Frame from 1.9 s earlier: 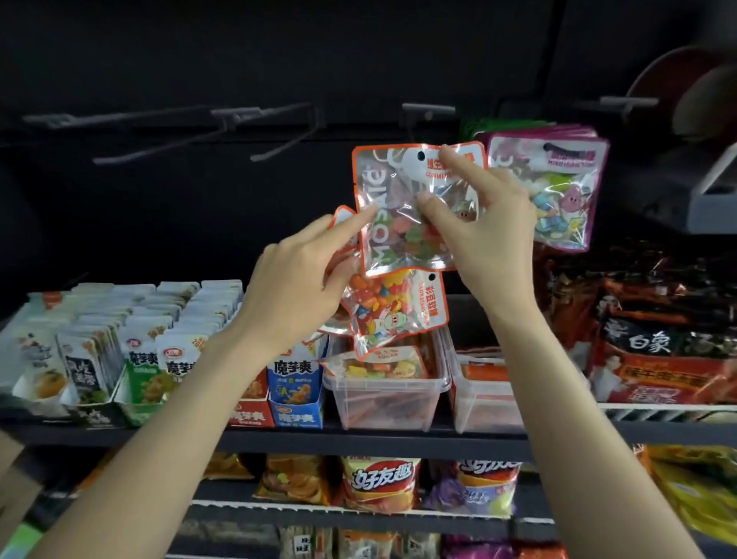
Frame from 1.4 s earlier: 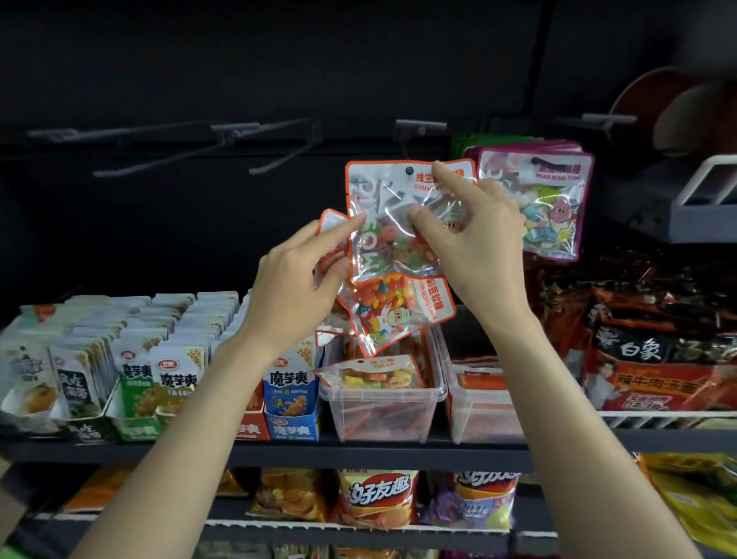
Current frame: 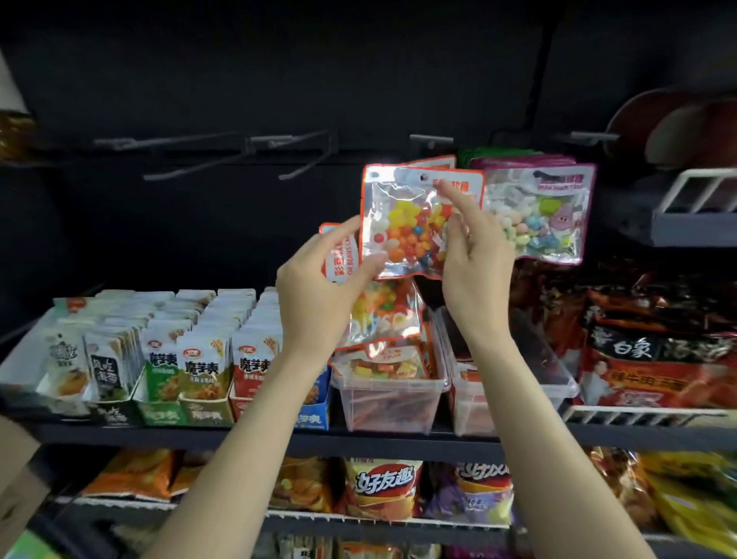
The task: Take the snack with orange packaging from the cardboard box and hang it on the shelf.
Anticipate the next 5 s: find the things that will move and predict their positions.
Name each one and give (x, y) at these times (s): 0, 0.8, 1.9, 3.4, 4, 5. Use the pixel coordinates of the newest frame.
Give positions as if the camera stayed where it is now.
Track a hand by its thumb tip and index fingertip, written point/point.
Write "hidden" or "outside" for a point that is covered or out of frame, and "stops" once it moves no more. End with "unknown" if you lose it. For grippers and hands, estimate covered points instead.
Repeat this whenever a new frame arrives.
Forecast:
orange-edged jelly bean pouch: (418, 222) (417, 201) (416, 176) hidden hidden hidden
orange-edged jelly bean pouch: hidden (375, 305) (408, 230) (414, 171) (414, 171) hidden
orange-edged jelly bean pouch: (375, 303) (332, 291) (444, 289) (448, 227) (425, 217) (417, 190)
left hand: (388, 251)/(361, 214) (338, 258)/(326, 225) (403, 227)/(419, 194) (419, 249)/(393, 217) (382, 209)/(373, 172) (400, 212)/(379, 155)
right hand: (454, 216)/(445, 179) (427, 215)/(432, 170) (437, 287)/(465, 243) (461, 223)/(492, 209) (431, 217)/(464, 171) (414, 231)/(440, 184)

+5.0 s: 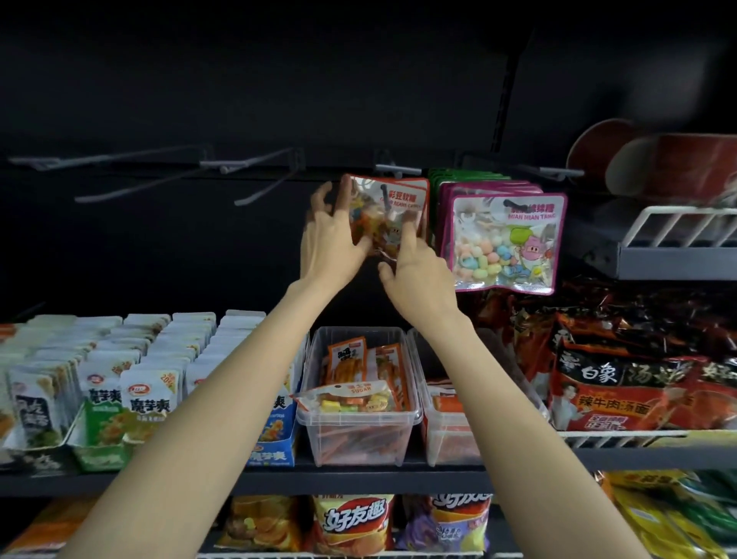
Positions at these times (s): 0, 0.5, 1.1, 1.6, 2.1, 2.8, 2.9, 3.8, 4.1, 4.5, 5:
orange-edged vitamin C gummy pouch: hidden hidden hidden hidden hidden hidden hidden outside outside (160, 484) (275, 376)
orange-edged jelly bean pouch: hidden hidden hidden hidden hidden hidden hidden outside outside (248, 453) (371, 383)
orange-edged jelly bean pouch: hidden hidden hidden hidden hidden hidden hidden outside outside (205, 484) (334, 388)
orange-edged jelly bean pouch: hidden hidden hidden hidden hidden hidden hidden outside outside outside (306, 479)
left hand: (369, 235)/(347, 176) (224, 311)/(249, 307) outside outside outside outside outside outside outside (194, 532)/(190, 491) (263, 402)/(276, 382)
right hand: (383, 257)/(410, 208) (329, 322)/(329, 312) outside outside outside outside outside outside outside outside/(257, 451) (329, 462)/(373, 414)

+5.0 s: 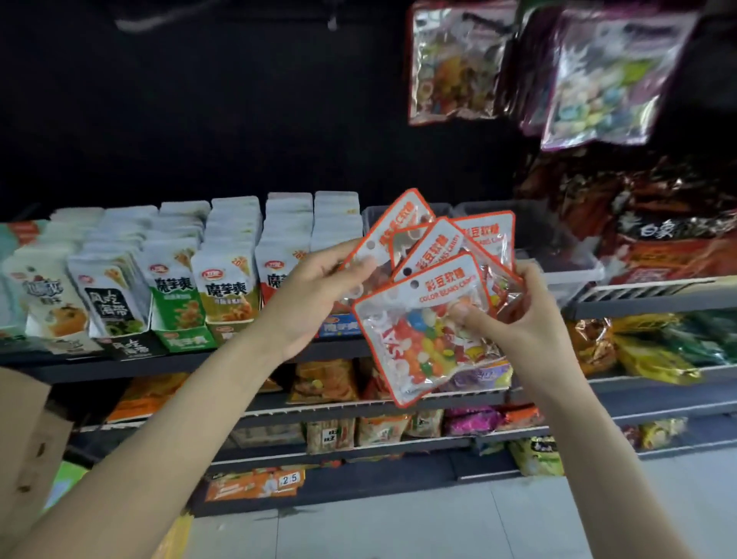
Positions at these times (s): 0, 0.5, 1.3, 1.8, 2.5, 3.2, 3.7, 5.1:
orange-edged vitamin C gummy pouch: (389, 239) (493, 121) (514, 49) (474, 56) (490, 34) hidden hidden hidden
orange-edged jelly bean pouch: (486, 240) (560, 149) (570, 90) (586, 81) (572, 89) (508, 44) (511, 49) (466, 64)
orange-edged jelly bean pouch: (444, 248) (502, 168) (511, 109) (521, 92) (525, 109) (512, 90) (530, 93) (588, 84)
orange-edged jelly bean pouch: (426, 328) (500, 247) (496, 185) (507, 166) (504, 182) (499, 161) (514, 165) (565, 168)
left hand: (380, 264)/(392, 245) (490, 105)/(488, 81) (499, 14)/outside (469, 20)/(464, 8) (471, 163)/(474, 106) (445, 56)/(443, 63) (455, 63)/(437, 29) (443, 93)/(418, 59)
right hand: (454, 311)/(481, 270) (531, 228)/(565, 186) (526, 166)/(564, 126) (531, 149)/(583, 114) (530, 168)/(624, 92) (518, 148)/(560, 106) (533, 157)/(586, 116) (615, 160)/(620, 129)

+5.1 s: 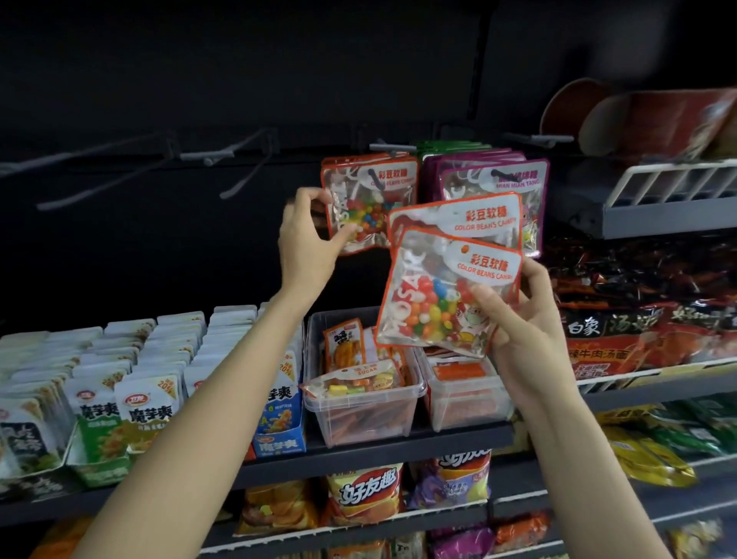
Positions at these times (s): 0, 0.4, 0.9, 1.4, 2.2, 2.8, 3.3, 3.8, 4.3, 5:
orange-edged jelly bean pouch: (370, 202) (367, 170) (367, 170) (367, 170) hidden hidden hidden hidden hidden hidden
orange-edged jelly bean pouch: (461, 221) (415, 239) (395, 217) (379, 212) (368, 169) (368, 169) (368, 169) hidden hidden hidden
orange-edged jelly bean pouch: (447, 294) (419, 315) (408, 303) (392, 291) (391, 238) (382, 229) (380, 234) (371, 200) (377, 201) hidden
left hand: (354, 224)/(328, 200) (368, 247)/(374, 240) (349, 201)/(353, 225) (340, 195)/(340, 208) (326, 224)/(308, 195) (362, 231)/(332, 182) (355, 240)/(328, 197) (353, 213)/(332, 176) (311, 272)/(315, 245) outside
right hand: (480, 291)/(491, 258) (451, 307)/(461, 272) (430, 278)/(448, 220) (413, 267)/(421, 216) (420, 219)/(415, 177) (408, 210)/(410, 173) (401, 211)/(404, 172) (382, 228)/(394, 203) (392, 264)/(384, 246) outside

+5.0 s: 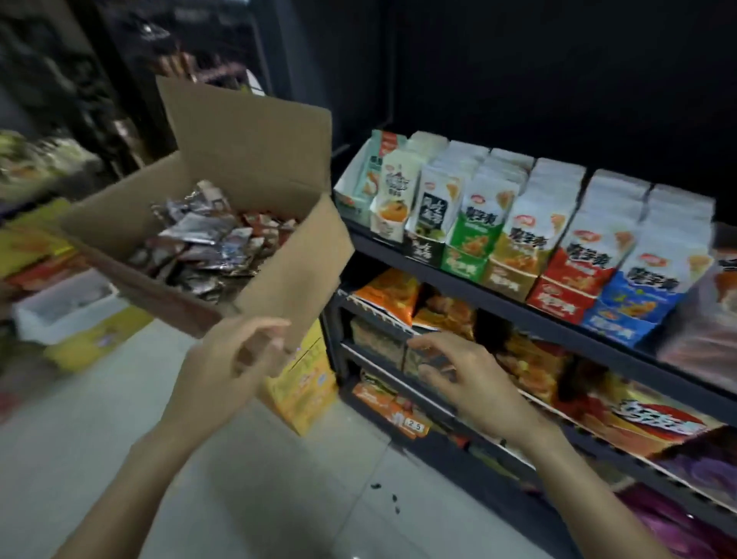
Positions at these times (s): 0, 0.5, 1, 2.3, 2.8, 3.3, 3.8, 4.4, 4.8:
orange-edged Swiss candy pouch: hidden hidden hidden hidden hidden (203, 135) (481, 173) outside outside
orange-edged Swiss candy pouch: hidden hidden hidden hidden (199, 138) (217, 123) (432, 213) (589, 218) (630, 185)
orange-edged Swiss candy pouch: hidden hidden hidden hidden hidden (232, 180) (432, 276) hidden hidden
orange-edged candy pouch: hidden hidden hidden hidden hidden hidden (414, 289) (595, 321) (610, 298)
left hand: (281, 341)/(294, 327) (190, 243)/(191, 218) (232, 234)/(232, 202) (178, 135)/(185, 131) (200, 135)/(221, 150) (203, 134)/(209, 110) (430, 228)/(401, 169) (620, 260)/(548, 182) (636, 232)/(590, 151)
right hand: (415, 364)/(405, 342) (262, 232)/(254, 221) (271, 239)/(269, 215) (252, 178)/(249, 160) (238, 159)/(221, 152) (293, 165)/(295, 155) (538, 217)/(537, 228) (622, 287)/(620, 255) (662, 262)/outside

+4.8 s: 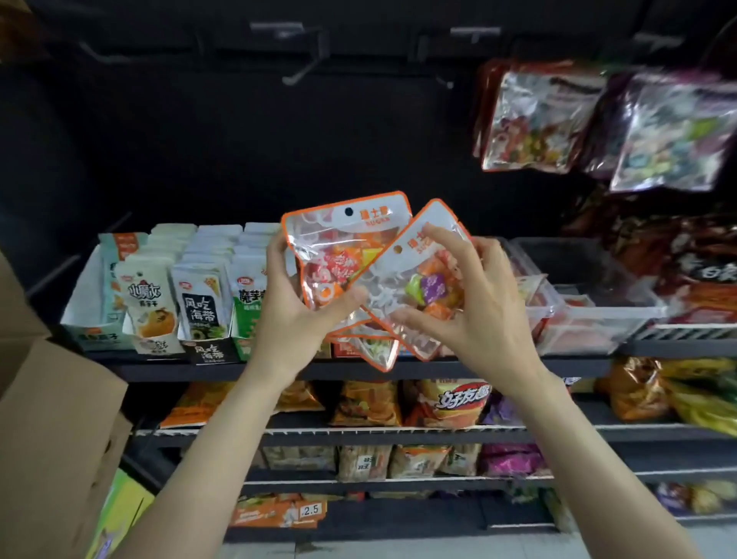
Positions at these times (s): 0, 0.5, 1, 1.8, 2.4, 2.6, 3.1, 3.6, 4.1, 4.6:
orange-edged Swiss candy pouch: (420, 279) (460, 122) (448, 126) (430, 63) (430, 63) (430, 63) (430, 63) hidden hidden hidden
orange-edged Swiss candy pouch: (343, 251) (363, 146) (358, 134) (356, 182) (433, 132) (441, 127) (444, 117) (435, 73) stops
orange-edged Swiss candy pouch: hidden hidden (401, 214) (378, 258) (360, 195) (377, 191) (381, 182) (353, 191) (412, 202) (420, 179)
orange-edged candy pouch: (375, 349) (407, 245) (403, 234) (378, 284) (392, 270) (398, 263) (387, 245) (370, 254) (418, 124) (402, 240)
left hand: (365, 289)/(306, 225) (390, 187)/(318, 139) (388, 171)/(312, 128) (364, 221)/(307, 169) (396, 194)/(330, 120) (407, 186)/(355, 110) (403, 171)/(358, 97) (359, 186)/(302, 118) (416, 205)/(372, 120) (428, 181)/(381, 116)
right hand: (393, 307)/(430, 226) (423, 140)/(490, 74) (459, 135)/(487, 86) (409, 166)/(419, 152) (446, 161)/(507, 90) (462, 146)/(486, 96) (455, 129)/(477, 85) (443, 143)/(452, 131) (426, 192)/(467, 121) (435, 160)/(464, 121)

